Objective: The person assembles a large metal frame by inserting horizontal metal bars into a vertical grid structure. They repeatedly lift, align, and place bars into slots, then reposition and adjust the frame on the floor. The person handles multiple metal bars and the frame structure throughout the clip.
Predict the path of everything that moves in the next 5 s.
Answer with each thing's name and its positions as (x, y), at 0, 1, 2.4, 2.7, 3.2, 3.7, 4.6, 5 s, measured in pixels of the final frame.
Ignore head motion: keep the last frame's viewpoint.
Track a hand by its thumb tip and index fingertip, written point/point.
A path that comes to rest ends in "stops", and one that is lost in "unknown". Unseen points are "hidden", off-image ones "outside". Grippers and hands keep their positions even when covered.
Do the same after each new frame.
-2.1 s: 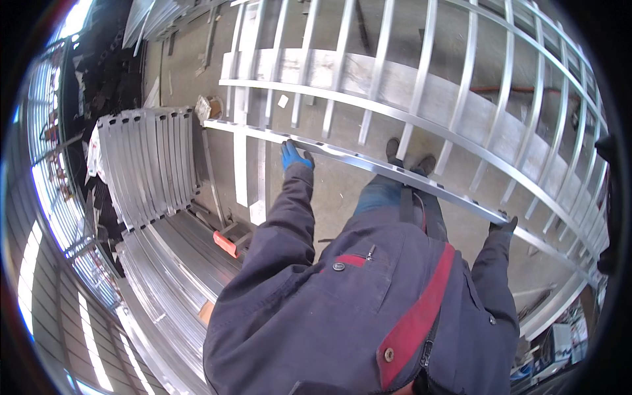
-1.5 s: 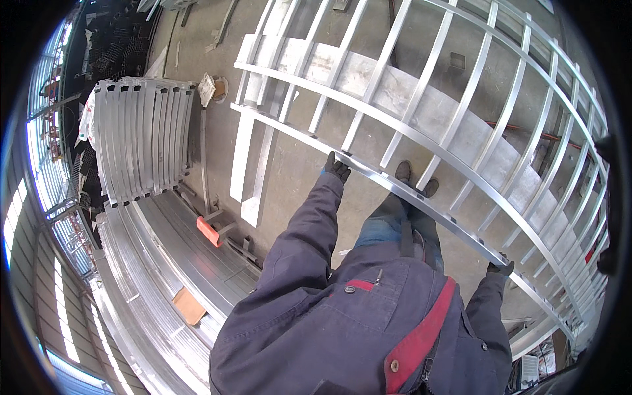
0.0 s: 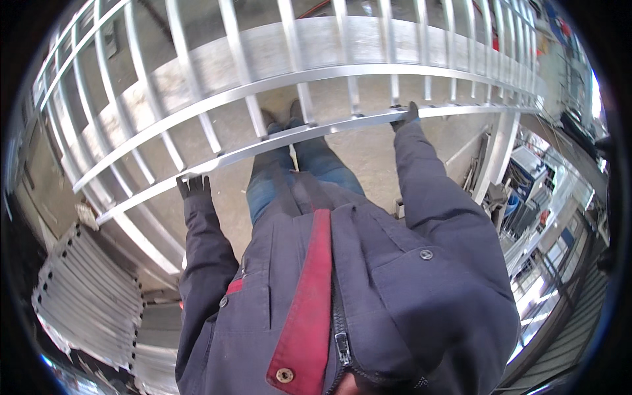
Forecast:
long slotted aluminum rail: (294, 135) (368, 118) (400, 121) (400, 120) (401, 119) (382, 123) (375, 125) (370, 128)
left hand: (175, 180)/(185, 171) (249, 138)/(263, 132) (236, 152)/(252, 147) (234, 147)/(250, 142) (231, 151)/(245, 146) (253, 145)/(261, 141) (266, 142)/(270, 139) (266, 146)/(271, 143)
right hand: (412, 102)/(402, 105) (423, 106)/(408, 108) (486, 111)/(475, 106) (486, 110)/(476, 105) (483, 107)/(475, 103) stops

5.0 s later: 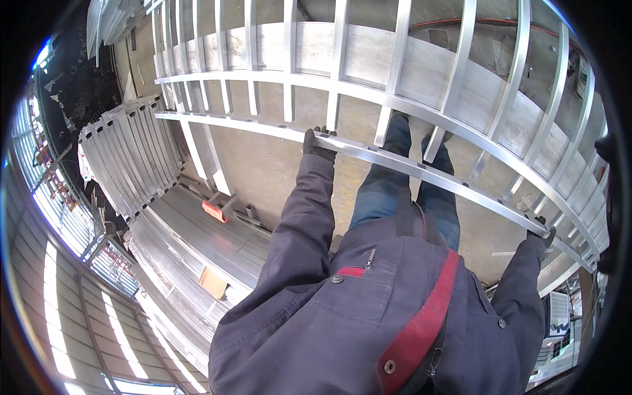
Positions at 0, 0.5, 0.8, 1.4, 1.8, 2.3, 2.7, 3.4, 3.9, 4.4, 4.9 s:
long slotted aluminum rail: (415, 170) (418, 169) (420, 169) (425, 170) (392, 156) (382, 151) (374, 151) stops
left hand: (307, 130)/(316, 129) (304, 127)/(320, 125) (301, 129)/(321, 125) (306, 131)/(327, 125) (318, 131)/(337, 126) (327, 135)/(345, 128) (327, 137)/(346, 130) (325, 135)/(343, 128) (322, 133)/(341, 128) stops
right hand: (554, 229)/(544, 217) (555, 228)/(544, 218) (556, 228)/(545, 220) (524, 175)/(528, 163) (414, 117)/(415, 110) (385, 121)/(385, 114) (371, 118)/(373, 110) (369, 125)/(378, 115) (363, 121)/(374, 113) (361, 120)/(372, 113) (351, 114)/(357, 112)

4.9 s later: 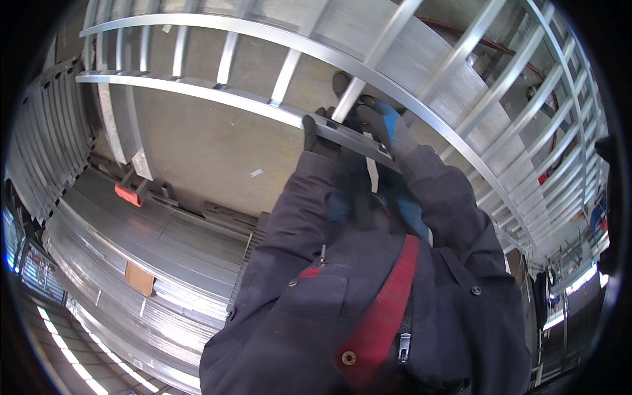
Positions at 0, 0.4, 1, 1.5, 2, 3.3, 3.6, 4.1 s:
long slotted aluminum rail: (367, 147) (361, 145) (355, 148) (353, 150) (358, 155) (371, 155) stops
left hand: (302, 120)/(322, 111) (303, 118)/(322, 112) (303, 118)/(321, 111) (303, 119)/(322, 113) (303, 120)/(324, 112) (312, 120)/(327, 115) (310, 119)/(326, 112) (315, 114)/(329, 117)
right hand: (360, 107)/(356, 102) (349, 101)/(347, 102) (338, 110)/(348, 108) (337, 111)/(343, 115) (339, 111)/(342, 116) (342, 107)/(343, 109) (339, 117)/(344, 114) (339, 120)/(343, 117)

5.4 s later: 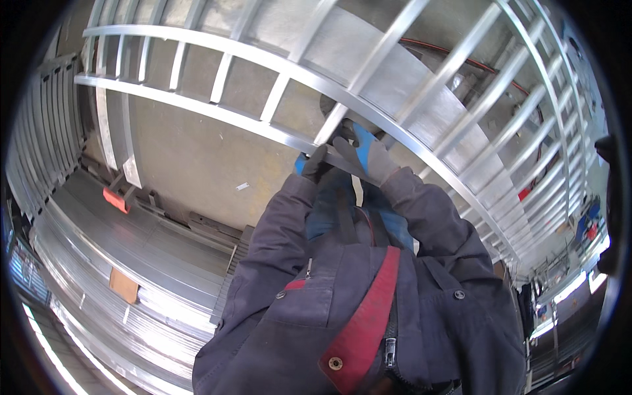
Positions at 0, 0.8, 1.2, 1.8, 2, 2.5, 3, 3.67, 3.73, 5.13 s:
long slotted aluminum rail: (351, 168) (341, 144) (380, 125) (380, 125) (380, 125) (468, 228) (459, 227) (457, 231) (457, 231) (450, 224)
left hand: (321, 147)/(323, 138) (302, 167)/(306, 155) (391, 220)/(395, 210) (399, 235)/(398, 226) (414, 240)/(413, 234) (438, 242)/(435, 235) (457, 225)/(452, 218) (455, 222)/(458, 218) (455, 220)/(456, 216) (453, 223)/(453, 215)
right hand: (339, 145)/(346, 130) (435, 228)/(435, 214) (447, 245)/(448, 235) (478, 251)/(473, 245) (492, 249)/(487, 242) (494, 246)/(494, 241) (491, 248)/(491, 243) (495, 256)/(494, 250) (495, 256)/(495, 251) (505, 248)/(504, 245)

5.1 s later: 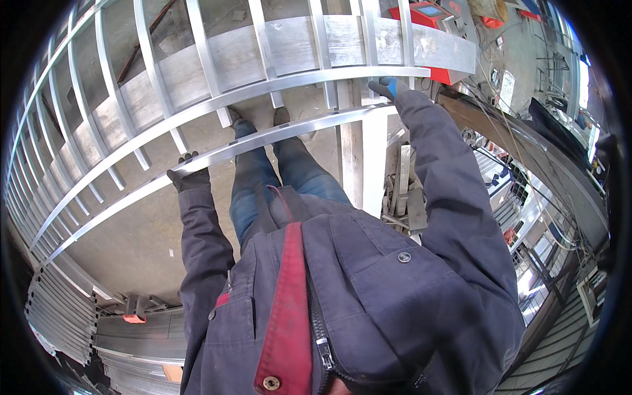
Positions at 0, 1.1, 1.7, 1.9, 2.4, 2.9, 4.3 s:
long slotted aluminum rail: (183, 171) (145, 191) (182, 175) (182, 176) (181, 176) (181, 176) (184, 172)
left hand: (166, 173)/(181, 158) (181, 166)/(193, 155) (166, 178)/(179, 164) (166, 179)/(179, 164) (166, 180)/(177, 164) (165, 179)/(178, 163) (169, 169)/(178, 164)
right hand: (368, 85)/(375, 82) (376, 89)/(382, 93) (367, 96)/(376, 99) (368, 98)/(374, 99) stops

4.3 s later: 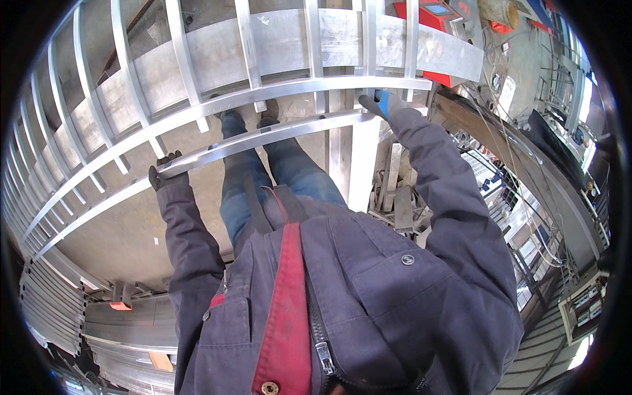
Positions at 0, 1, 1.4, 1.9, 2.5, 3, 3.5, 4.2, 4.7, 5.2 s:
long slotted aluminum rail: (166, 172) (165, 173) (166, 175) (138, 188) (138, 187) (137, 184) (161, 169) (268, 129) (271, 128) (273, 128)
left hand: (151, 168)/(160, 163) (150, 170)/(160, 163) (151, 170)/(160, 163) (155, 165)/(163, 160) (155, 165)/(164, 159) (154, 161)/(165, 158) (181, 187)/(181, 172) (366, 80)/(382, 53) (359, 89)/(368, 62) (361, 88)/(368, 64)
right hand: (361, 100)/(368, 96) (359, 92)/(366, 94) (358, 96)/(368, 96) (351, 92)/(355, 88) (355, 100)/(363, 99) (356, 95)/(367, 89) (380, 96)/(389, 89) (375, 111)/(353, 100) stops

